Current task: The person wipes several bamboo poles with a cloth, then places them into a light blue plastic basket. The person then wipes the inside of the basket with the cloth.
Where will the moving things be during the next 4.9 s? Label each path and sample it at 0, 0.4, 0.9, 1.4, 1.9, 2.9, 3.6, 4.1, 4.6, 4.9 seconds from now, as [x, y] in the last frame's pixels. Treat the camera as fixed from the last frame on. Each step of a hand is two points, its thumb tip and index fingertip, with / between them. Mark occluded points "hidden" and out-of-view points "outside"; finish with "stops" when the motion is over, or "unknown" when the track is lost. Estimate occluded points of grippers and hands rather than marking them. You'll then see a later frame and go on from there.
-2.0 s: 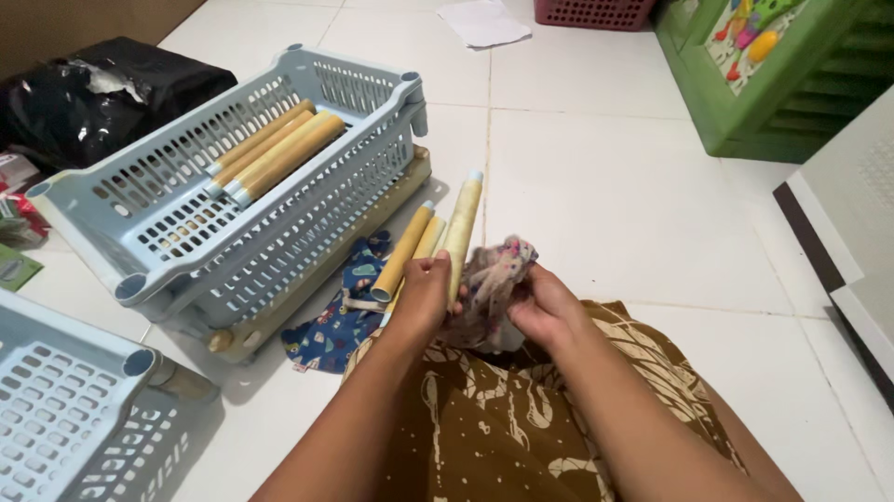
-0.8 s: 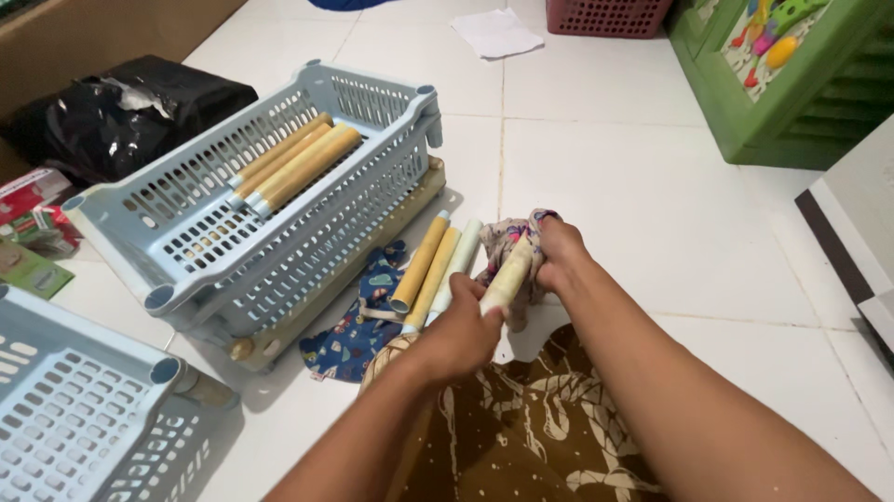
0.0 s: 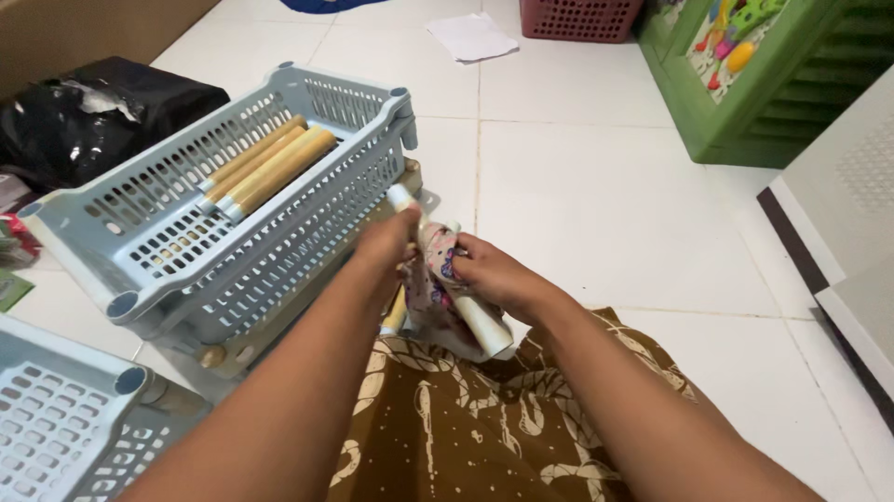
yellowish pole with blue tip: [453, 279] [385, 259] [259, 404] [261, 390] [217, 449] stops
golden yellow pole with blue tip: [406, 264] [406, 264] [406, 264] [406, 264] [410, 261] [497, 295] [505, 281] [507, 262] [478, 265] [462, 272]
beige floral cloth: [441, 286] [457, 314] [500, 267] [490, 282] [491, 287] [516, 256] [512, 251] [489, 253] [470, 290] [462, 297]
left hand: [415, 211]/[419, 228] [343, 209]/[354, 231] [323, 323]/[307, 330] [292, 383]/[257, 376] [412, 298]/[384, 300] [466, 321]/[471, 342] [488, 320]/[484, 326] [497, 294]/[497, 303] [444, 251]/[424, 270] [428, 222]/[436, 238]
right hand: [445, 261]/[433, 252] [454, 298]/[436, 278] [514, 222]/[497, 233] [514, 237]/[495, 246] [517, 264]/[506, 244] [532, 217]/[513, 218] [536, 208]/[516, 208] [522, 195]/[504, 203] [478, 258]/[462, 273] [463, 267]/[452, 283]

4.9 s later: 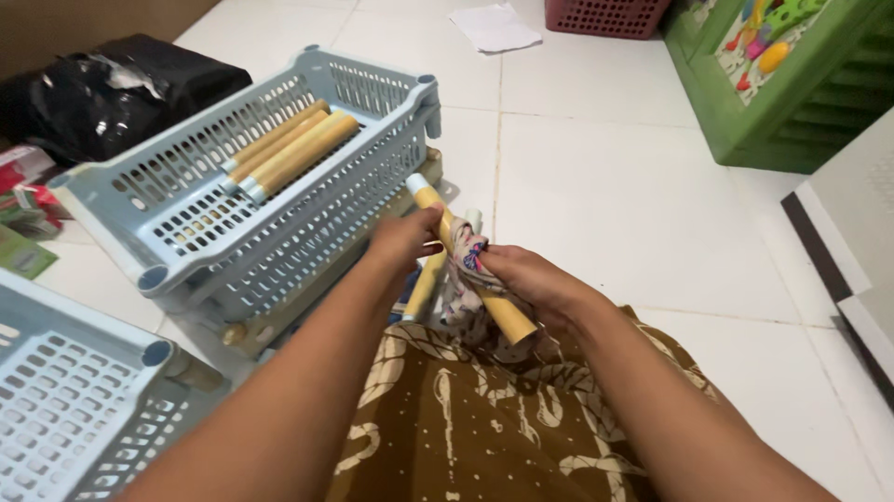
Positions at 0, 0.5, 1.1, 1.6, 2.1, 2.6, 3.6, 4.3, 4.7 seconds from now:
golden yellow pole with blue tip: [471, 261] [397, 224] [280, 404] [301, 348] [308, 370] stops
yellow pole with blue tip: [425, 283] [425, 283] [425, 283] [425, 283] [431, 262] [462, 226] [509, 264] [466, 248] [378, 265]
beige floral cloth: [471, 286] [509, 307] [532, 243] [528, 250] [532, 256] [521, 271] [532, 246] [486, 289] [522, 299]
left hand: [438, 208]/[445, 225] [362, 176]/[363, 197] [317, 352]/[296, 352] [315, 363]/[289, 356] [423, 308]/[402, 302] [462, 262]/[452, 267] [506, 272]/[500, 283] [440, 195]/[444, 219] [378, 210]/[376, 234]
right hand: [473, 255]/[461, 271] [501, 287]/[483, 283] [555, 196]/[532, 202] [550, 198]/[528, 204] [564, 207]/[535, 213] [543, 222]/[515, 231] [540, 192]/[501, 206] [472, 249]/[459, 264] [525, 264]/[511, 282]

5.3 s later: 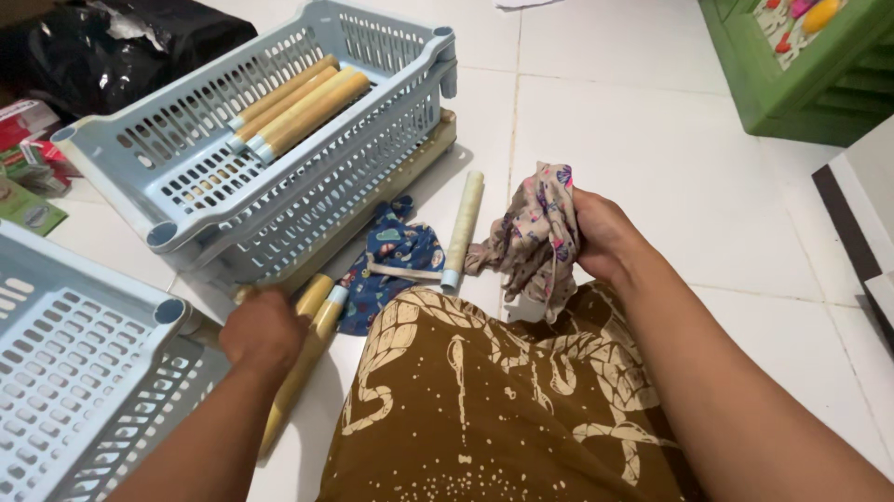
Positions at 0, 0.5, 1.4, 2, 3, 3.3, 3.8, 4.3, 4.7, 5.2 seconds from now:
pale greenish pole: [462, 231] [462, 231] [516, 208] [521, 204] [498, 169] [459, 161] [365, 165] [271, 256] [263, 276] [252, 317]
beige floral cloth: [534, 240] [535, 233] [507, 243] [516, 207] [528, 233] [529, 226] [509, 236] [486, 277] stops
blue patterned cloth: [391, 265] [391, 265] [391, 265] [391, 265] [391, 265] [391, 265] [391, 265] [338, 266] [379, 209] [404, 248]
left hand: [307, 320]/[283, 306] [448, 269]/[427, 259] [514, 280]/[496, 280] [516, 248]/[514, 259] [481, 173]/[472, 193] [460, 174]/[458, 195] [403, 179]/[381, 174] [350, 237]/[339, 238] [344, 245]/[338, 248] [381, 247]/[400, 267]
right hand: [554, 183]/[529, 192] [559, 193]/[531, 203] [520, 209]/[514, 214] [549, 177]/[518, 184] [517, 202]/[498, 231] [502, 223]/[492, 219] [542, 223]/[542, 204] [412, 280]/[401, 261] [490, 142]/[462, 150] [469, 174]/[442, 178]

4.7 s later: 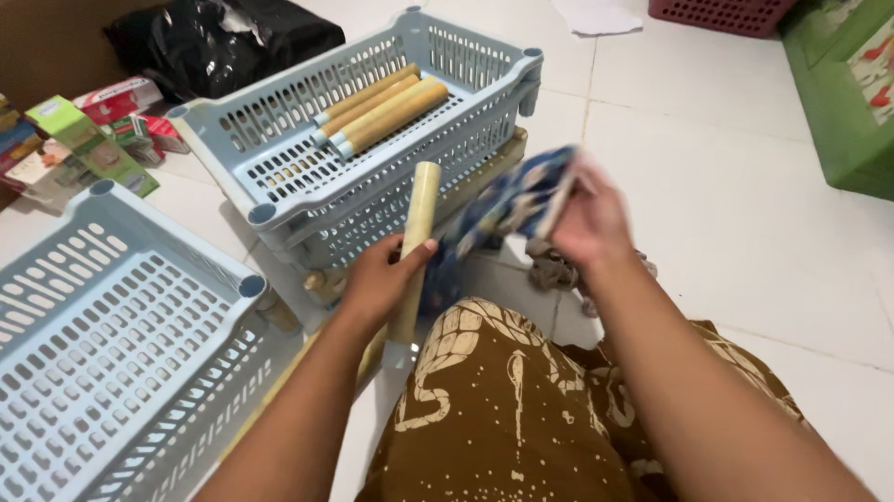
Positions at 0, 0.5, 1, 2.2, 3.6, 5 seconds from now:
pale greenish pole: [412, 262] [460, 278] [481, 292] [510, 197] [61, 247] [162, 244]
blue patterned cloth: [503, 216] [578, 254] [539, 236] [522, 322] [361, 363] [334, 392]
left hand: [432, 246]/[421, 249] [474, 253]/[483, 274] [504, 269]/[509, 294] [428, 205]/[473, 227] [143, 230]/[122, 232] [254, 185]/[159, 182]
right hand: [581, 166]/[550, 170] [566, 194]/[537, 194] [535, 174]/[510, 175] [460, 230]/[465, 233] [414, 264]/[412, 276] [396, 271]/[392, 278]

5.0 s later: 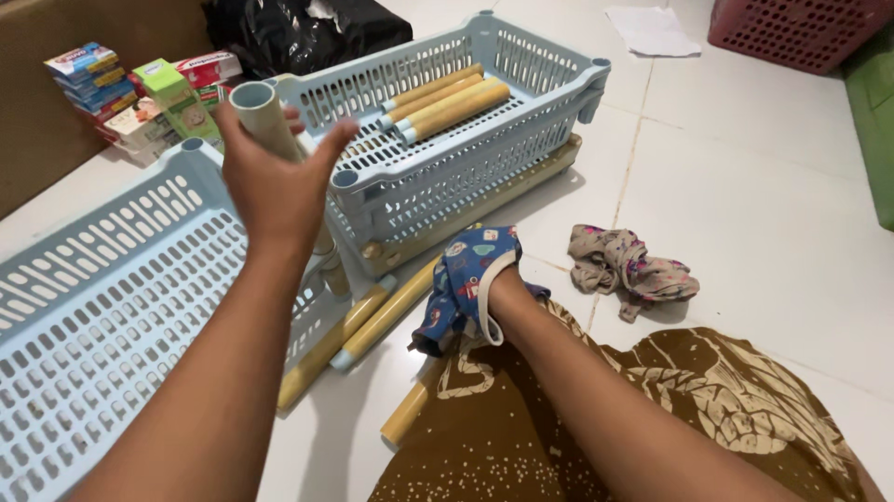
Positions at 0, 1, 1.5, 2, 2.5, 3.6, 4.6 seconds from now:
golden yellow pole with blue tip: [409, 407] [409, 407] [409, 407] [409, 407] [423, 369] hidden [389, 284]
blue patterned cloth: [468, 283] [344, 317] [323, 322] [505, 253] [509, 255] [433, 336] [495, 306]
left hand: [350, 136]/[270, 123] [307, 95]/[297, 133] [308, 123]/[297, 146] [385, 311]/[364, 290] [413, 396]/[402, 371] [430, 322]/[431, 325] [301, 240]/[307, 269]
right hand: [447, 241]/[443, 247] [297, 290]/[293, 300] [300, 304]/[295, 299] [496, 218]/[481, 235] [523, 228]/[518, 241] [448, 400]/[425, 287] [483, 307]/[477, 254]

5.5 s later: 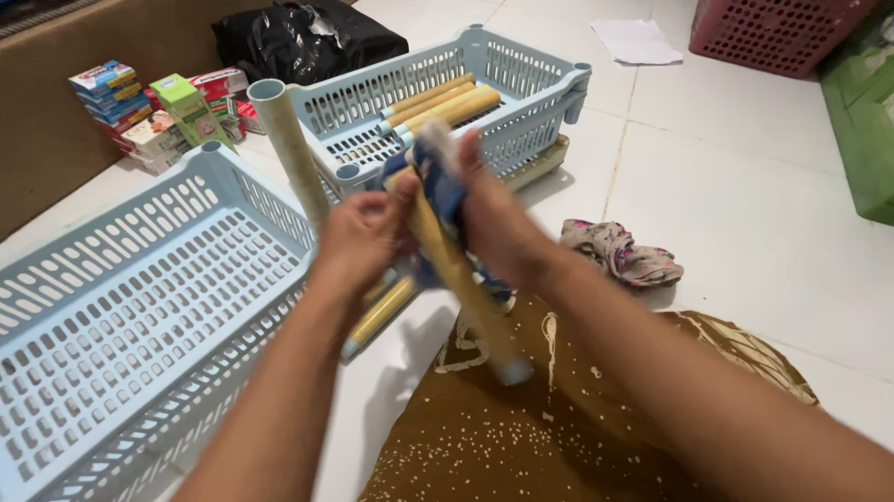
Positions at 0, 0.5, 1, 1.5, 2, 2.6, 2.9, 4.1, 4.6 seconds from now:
golden yellow pole with blue tip: [458, 276] [475, 328] [421, 311] [185, 366] outside outside outside outside hidden
blue patterned cloth: [436, 188] [412, 220] [454, 242] [391, 298] stops
left hand: [406, 192]/[398, 216] [381, 211]/[429, 223] [433, 296]/[414, 274] [244, 347]/[227, 306] outside outside outside outside outside
right hand: [464, 153]/[419, 191] [397, 205]/[400, 188] [448, 181]/[450, 198] [292, 278]/[310, 264] outside outside outside outside outside

